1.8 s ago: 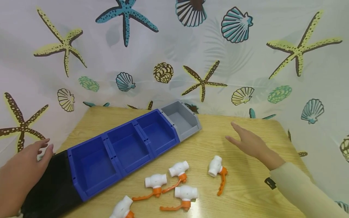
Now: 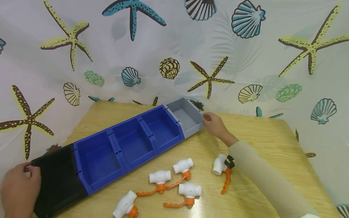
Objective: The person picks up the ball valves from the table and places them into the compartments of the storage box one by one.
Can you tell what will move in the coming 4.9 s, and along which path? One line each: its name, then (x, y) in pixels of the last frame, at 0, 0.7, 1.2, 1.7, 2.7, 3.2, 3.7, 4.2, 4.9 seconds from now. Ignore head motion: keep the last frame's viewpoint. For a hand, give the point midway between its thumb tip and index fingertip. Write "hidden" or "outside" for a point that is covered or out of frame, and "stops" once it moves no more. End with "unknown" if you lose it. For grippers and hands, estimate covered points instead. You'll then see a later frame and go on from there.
black, blue and gray compartment storage box: (132, 143) (132, 143) (138, 142) (146, 139) (162, 134) (169, 134) (177, 133) (184, 132) (190, 130)
left hand: (34, 165) (34, 166) (46, 159) (60, 150) (88, 131) (98, 125) (108, 120) (118, 116) (127, 110)
right hand: (202, 117) (203, 117) (208, 119) (217, 121) (234, 124) (243, 130) (251, 135) (259, 138) (267, 143)

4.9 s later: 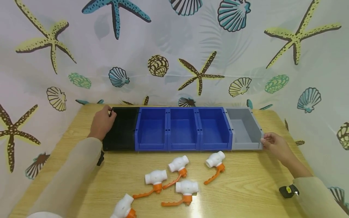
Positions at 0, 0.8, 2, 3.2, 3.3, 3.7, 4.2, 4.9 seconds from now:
black, blue and gray compartment storage box: (183, 129) (183, 123) (182, 118) stops
left hand: (117, 112) (119, 106) (120, 102) (120, 102) (118, 102) (118, 108) (117, 110) (117, 107)
right hand: (259, 137) (255, 133) (252, 128) (254, 128) (254, 128) (247, 143) (226, 171) (216, 176)

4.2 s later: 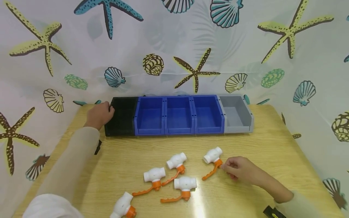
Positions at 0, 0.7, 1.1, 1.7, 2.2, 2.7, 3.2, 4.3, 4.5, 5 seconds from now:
white ball valve with orange handle: (215, 159) (215, 160) (215, 160) (217, 160) (217, 159) (216, 159) (215, 158) (230, 148) (233, 146) (241, 141)
right hand: (223, 167) (214, 172) (215, 170) (222, 165) (222, 161) (221, 161) (220, 161) (233, 150) (237, 149) (244, 145)

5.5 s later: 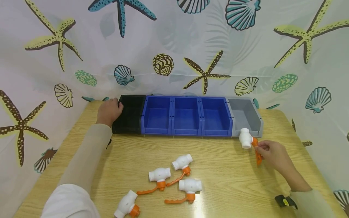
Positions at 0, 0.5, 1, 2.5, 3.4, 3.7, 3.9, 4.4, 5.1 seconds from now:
white ball valve with orange handle: (250, 141) (248, 135) (246, 129) (242, 111) (240, 112) (239, 113) stops
right hand: (253, 146) (252, 141) (249, 135) (245, 117) (243, 118) (242, 119) stops

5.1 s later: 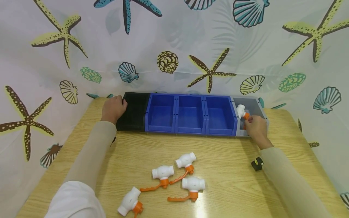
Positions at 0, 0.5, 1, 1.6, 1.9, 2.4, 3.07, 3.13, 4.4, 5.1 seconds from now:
right hand: (245, 120) (245, 123) (245, 124) (244, 124) (243, 124) (246, 120) (220, 140) (215, 145) (182, 190) (181, 193)

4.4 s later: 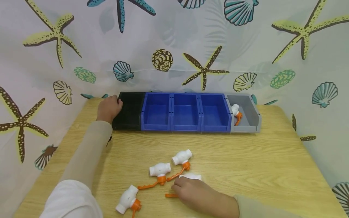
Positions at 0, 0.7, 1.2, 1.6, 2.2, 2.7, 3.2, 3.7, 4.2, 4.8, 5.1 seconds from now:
white ball valve with orange handle: (190, 184) (191, 183) (191, 182) (191, 180) (192, 178) (194, 172) (197, 161) (207, 147) (213, 138) (214, 132) (217, 125)
right hand: (178, 187) (178, 189) (179, 189) (181, 189) (182, 186) (186, 180) (190, 169) (199, 156) (208, 147) (212, 140) (215, 133)

